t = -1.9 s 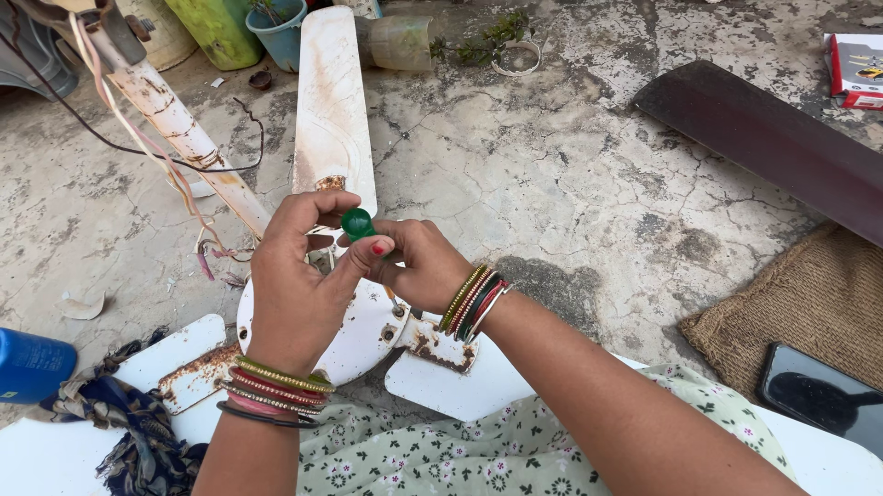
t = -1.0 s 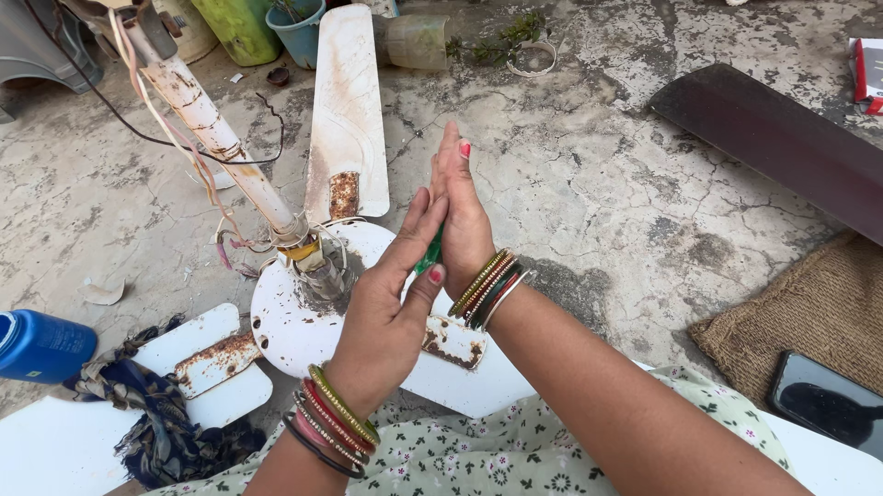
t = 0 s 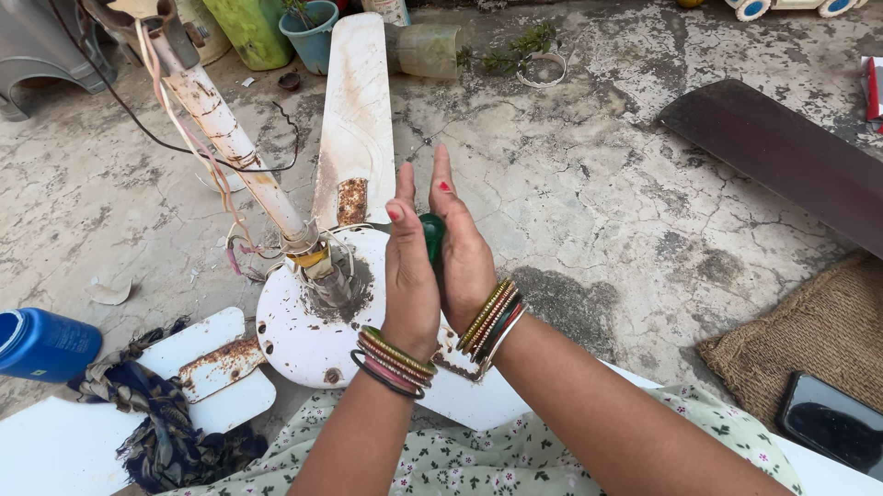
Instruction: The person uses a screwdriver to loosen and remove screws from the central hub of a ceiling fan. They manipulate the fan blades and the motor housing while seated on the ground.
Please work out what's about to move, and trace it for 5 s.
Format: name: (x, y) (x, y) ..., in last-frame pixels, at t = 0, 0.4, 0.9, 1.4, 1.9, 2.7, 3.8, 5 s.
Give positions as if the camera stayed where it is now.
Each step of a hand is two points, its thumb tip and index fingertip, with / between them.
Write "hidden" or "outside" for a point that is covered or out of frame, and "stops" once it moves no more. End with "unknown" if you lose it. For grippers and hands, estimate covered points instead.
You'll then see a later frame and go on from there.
green-handled screwdriver: (433, 251) (453, 271) (436, 269) (320, 268) (337, 311) (334, 312) (341, 308) (374, 317)
left hand: (394, 208)/(407, 169) (456, 278)/(460, 228) (439, 282)/(438, 250) (331, 274)/(330, 259) (345, 315)/(342, 309) (340, 317)/(341, 311) (347, 312)/(344, 302) (382, 320)/(374, 308)
right hand: (445, 188)/(442, 157) (497, 169)/(486, 145) (480, 167)/(455, 155) (421, 305)/(425, 302) (417, 322)/(422, 319) (415, 318)/(422, 319) (415, 308)/(422, 311) (414, 319)/(426, 315)

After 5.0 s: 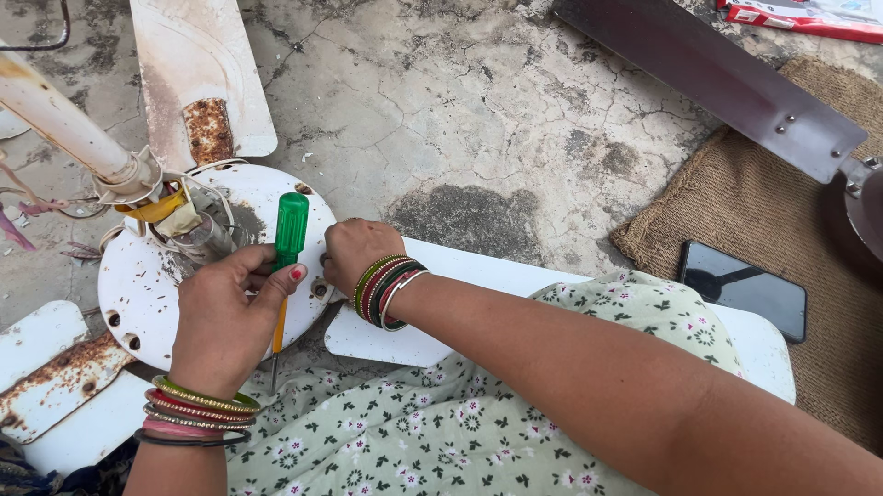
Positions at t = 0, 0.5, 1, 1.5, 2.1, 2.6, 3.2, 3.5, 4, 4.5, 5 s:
green-handled screwdriver: (286, 273) (281, 268) (275, 212) (303, 196) (312, 183) (329, 186) (327, 180) (315, 181) (320, 174) (313, 181) (307, 180)
left hand: (297, 274)/(283, 262) (291, 268)/(285, 261) (287, 213)/(270, 199) (325, 201)/(305, 174) (344, 188)/(309, 178) (321, 148)/(336, 92) (328, 153)/(339, 108) (317, 161)/(283, 129) (332, 161)/(339, 121) (314, 150)/(317, 128) (306, 156)/(274, 143)
right hand: (333, 268)/(345, 262) (337, 263)/(347, 262) (361, 233)/(342, 236) (335, 231)/(326, 227) (319, 208)/(312, 162) (322, 212)/(321, 198) (313, 196)/(298, 170) (304, 206)/(295, 169) (304, 200)/(295, 174) (310, 191)/(292, 167) (301, 208)/(279, 161)

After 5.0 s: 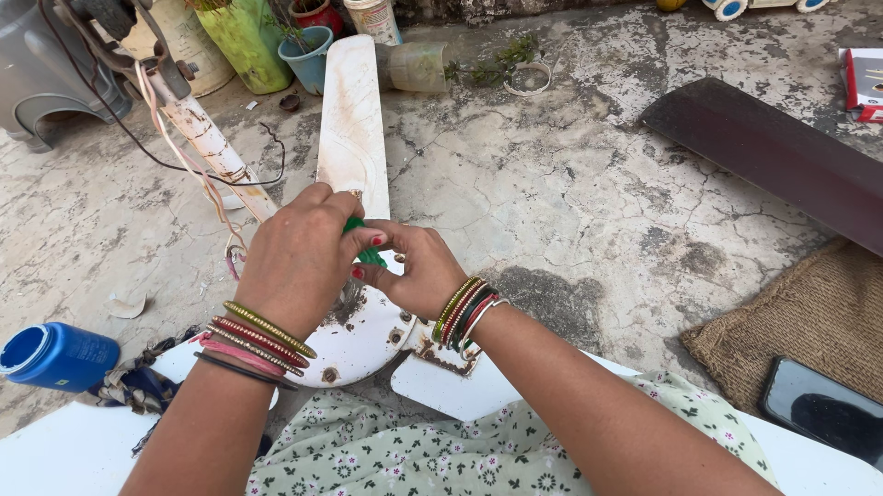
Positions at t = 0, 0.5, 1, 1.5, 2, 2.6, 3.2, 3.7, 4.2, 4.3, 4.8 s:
green-handled screwdriver: (370, 254) (369, 251) (352, 268) (344, 314) (373, 316) (380, 318) (349, 318) (357, 319) (336, 317) (329, 318) (321, 342)
left hand: (367, 239)/(349, 228) (377, 246)/(346, 228) (348, 250)/(330, 236) (355, 329)/(338, 312) (367, 326)/(339, 306) (369, 314)/(355, 301) (339, 325)/(331, 320) (351, 328)/(328, 317) (335, 329)/(312, 320) (327, 332)/(312, 327) (315, 351)/(304, 330)
right hand: (365, 273)/(356, 238) (367, 267)/(364, 243) (365, 273)/(349, 250) (393, 288)/(378, 275) (417, 291)/(405, 289) (431, 295)/(438, 292) (419, 326)/(414, 316) (406, 323)/(409, 320) (414, 313)/(412, 309) (421, 306)/(421, 307) (418, 320)/(419, 317)

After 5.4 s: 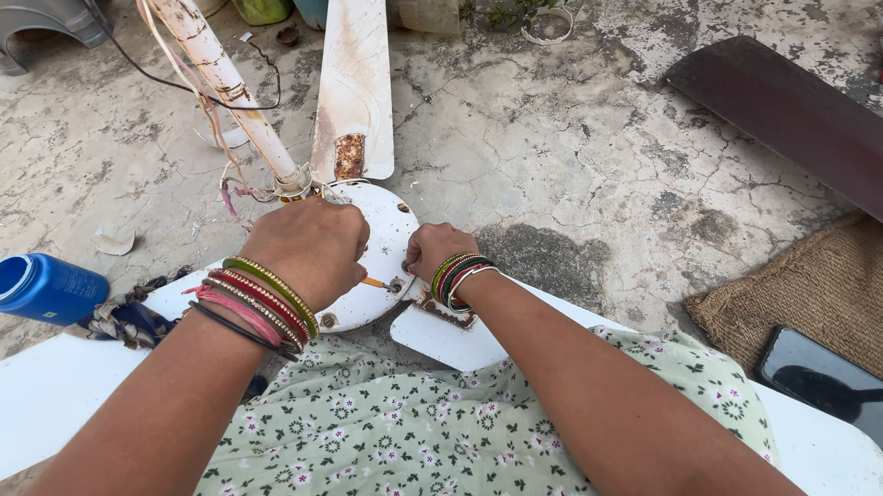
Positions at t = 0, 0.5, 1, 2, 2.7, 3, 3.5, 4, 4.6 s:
green-handled screwdriver: (367, 281) (374, 279) (376, 272) hidden hidden hidden (382, 234) (375, 224) (368, 244)
left hand: (352, 274)/(347, 258) (366, 272)/(357, 252) (371, 254)/(361, 223) (391, 136)/(361, 212) (336, 142)/(365, 215) (313, 147)/(348, 214) (332, 121)/(351, 197) (327, 104)/(341, 176) (326, 111)/(340, 174)
right hand: (413, 272)/(415, 267) (412, 270)/(413, 267) (382, 280)/(377, 258) (367, 253)/(366, 246) (382, 259)/(375, 252) (380, 257)/(375, 249) (392, 268)/(390, 231) (609, 252)/(626, 224) (619, 330)/(628, 343)

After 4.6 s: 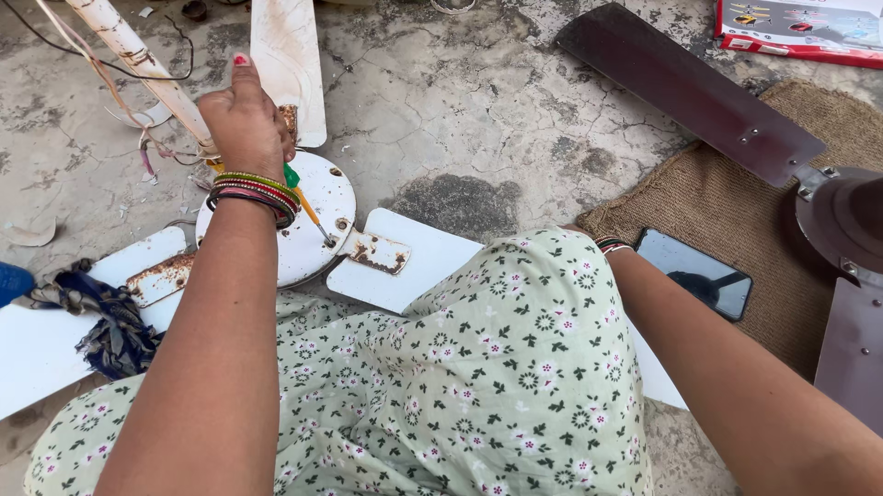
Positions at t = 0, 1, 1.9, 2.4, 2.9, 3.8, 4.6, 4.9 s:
left hand: (237, 52)/(257, 113) (234, 67)/(252, 131) (333, 83)/(293, 133) (318, 81)/(286, 135) (284, 70)/(295, 135) (222, 77)/(269, 140) (274, 79)/(276, 149) (297, 70)/(286, 132)
right hand: (529, 256)/(539, 268) (283, 187)/(280, 161) (301, 193)/(293, 175) (292, 197)/(302, 182) (309, 198)/(305, 189) (303, 203)/(294, 195) (292, 206)/(294, 194) (297, 199)/(303, 183)

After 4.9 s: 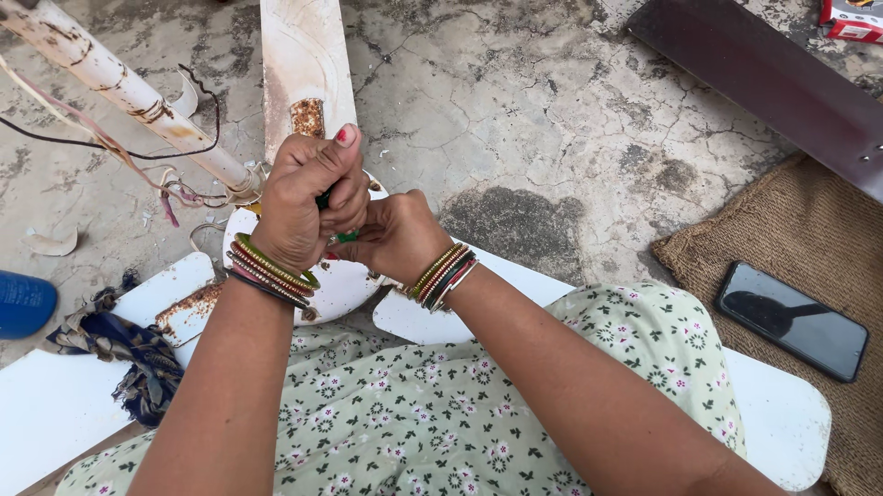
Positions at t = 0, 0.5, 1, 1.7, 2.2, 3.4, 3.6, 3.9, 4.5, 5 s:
left hand: (342, 127)/(329, 200) (348, 118)/(332, 190) (392, 157)/(370, 223) (399, 139)/(358, 215) (380, 126)/(374, 205) (249, 148)/(284, 225) (378, 133)/(363, 213) (430, 151)/(388, 215) (336, 135)/(361, 207) (284, 145)/(335, 216)
right hand: (337, 257)/(343, 236) (336, 250)/(341, 229) (347, 247)/(381, 150) (346, 247)/(341, 232) (345, 217)/(360, 194) (294, 269)/(291, 257) (343, 254)/(331, 229) (376, 258)/(368, 234) (365, 251)/(357, 246) (355, 255)/(350, 249)

